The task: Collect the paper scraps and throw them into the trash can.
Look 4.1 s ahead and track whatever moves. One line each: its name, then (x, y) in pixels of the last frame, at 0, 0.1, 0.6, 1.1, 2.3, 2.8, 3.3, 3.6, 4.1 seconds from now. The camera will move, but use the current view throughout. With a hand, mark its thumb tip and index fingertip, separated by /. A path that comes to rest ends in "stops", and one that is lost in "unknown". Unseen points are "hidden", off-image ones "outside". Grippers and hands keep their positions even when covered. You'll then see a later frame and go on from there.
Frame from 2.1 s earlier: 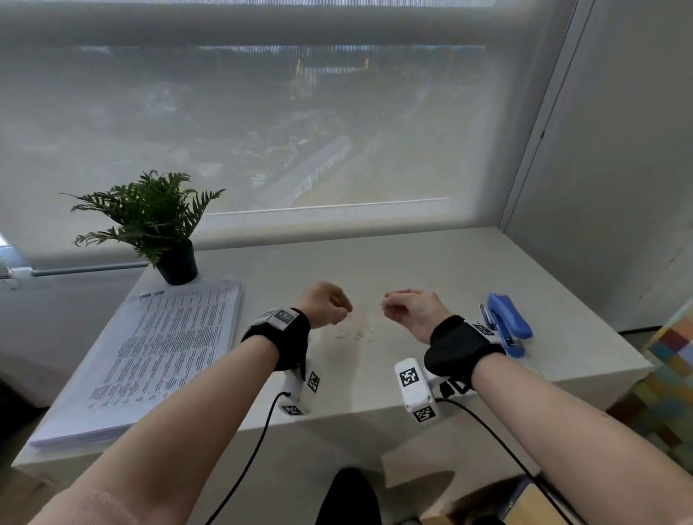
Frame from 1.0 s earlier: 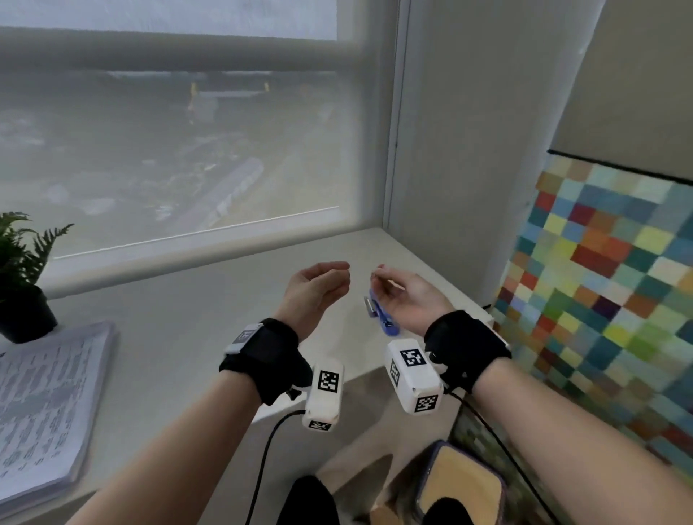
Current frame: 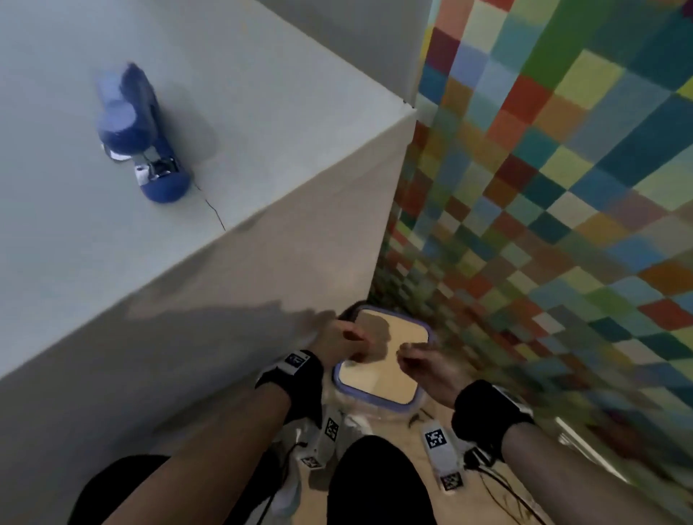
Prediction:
tan swing lid of trash can: (384, 355) (384, 355) (391, 347) (391, 344) (357, 363) stops
left hand: (366, 348)/(369, 345) (365, 352)/(371, 348) (369, 356)/(374, 353) (362, 353)/(368, 357) (290, 279)/(299, 265) outside outside outside outside
right hand: (397, 351)/(419, 354) (396, 354)/(411, 357) (393, 367)/(391, 361) (397, 367)/(393, 368) (344, 183)/(305, 160) outside outside outside outside

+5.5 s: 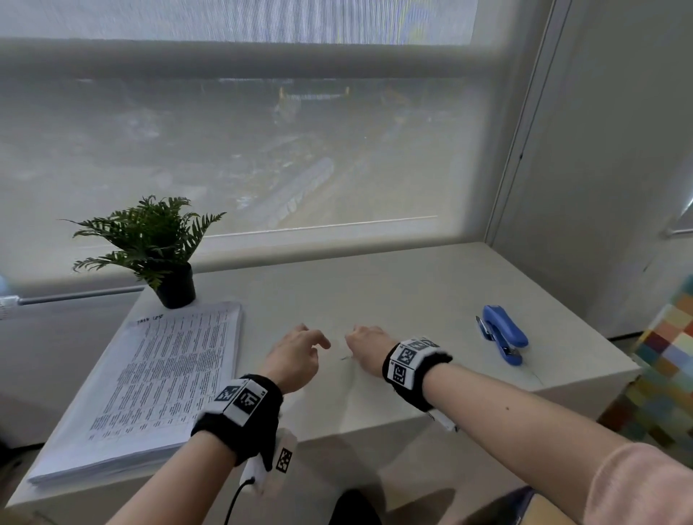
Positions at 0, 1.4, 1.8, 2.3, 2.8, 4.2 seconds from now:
left hand: (311, 345)/(330, 341) (348, 347)/(354, 348) (350, 344)/(357, 340) (342, 341)/(352, 341) (361, 347)/(367, 346) (436, 320)/(444, 319)
right hand: (363, 344)/(355, 341) (376, 337)/(380, 338) (376, 339)/(377, 342) (382, 339)/(384, 341) (388, 339)/(390, 340) (499, 343)/(501, 342)

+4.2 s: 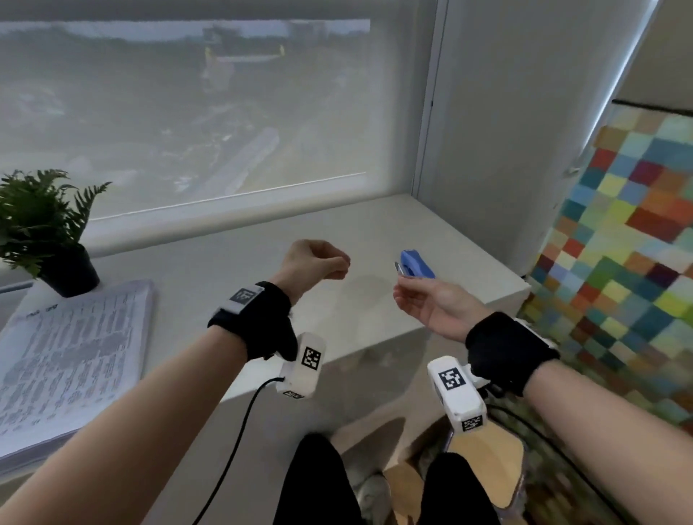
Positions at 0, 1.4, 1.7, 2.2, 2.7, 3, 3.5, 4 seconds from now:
left hand: (342, 266)/(346, 264) (464, 450)/(463, 459) (464, 458)/(461, 458) (471, 454)/(468, 456) (520, 381)/(517, 383) (425, 297)/(417, 306) (239, 333)/(242, 327) (235, 317)/(248, 306)
right hand: (400, 280)/(400, 278) (483, 463)/(478, 467) (484, 467)/(481, 461) (480, 471)/(478, 461) (530, 367)/(523, 362) (452, 283)/(443, 282) (300, 316)/(295, 314) (278, 322)/(281, 304)

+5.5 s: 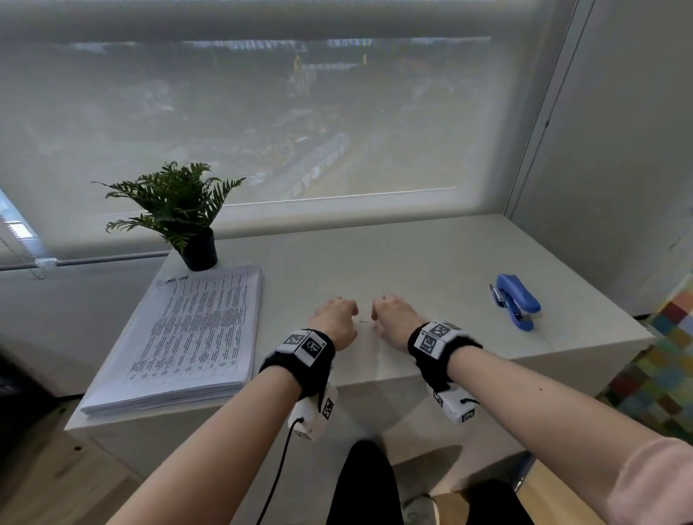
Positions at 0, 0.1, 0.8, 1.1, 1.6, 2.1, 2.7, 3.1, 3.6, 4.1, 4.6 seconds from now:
tan swing lid of trash can: (552, 497) (552, 497) (552, 497) (552, 497) (552, 497) (552, 497) (552, 497) (552, 497) (567, 501) stops
left hand: (347, 317)/(354, 308) (357, 317)/(355, 309) (375, 321)/(379, 321) (374, 318)/(376, 317) (370, 309)/(370, 310) (463, 279)/(469, 282) (576, 479)/(568, 486) (550, 505)/(549, 508) (539, 503)/(540, 509) (537, 510)/(538, 511) (544, 497)/(546, 497)
right hand: (381, 316)/(375, 310) (387, 306)/(379, 306) (406, 306)/(405, 302) (410, 303)/(409, 299) (414, 305)/(416, 301) (505, 305)/(511, 301) (610, 512)/(620, 513) (567, 516)/(555, 505) (562, 522)/(552, 515) (554, 512)/(549, 514) (541, 500)/(538, 514)

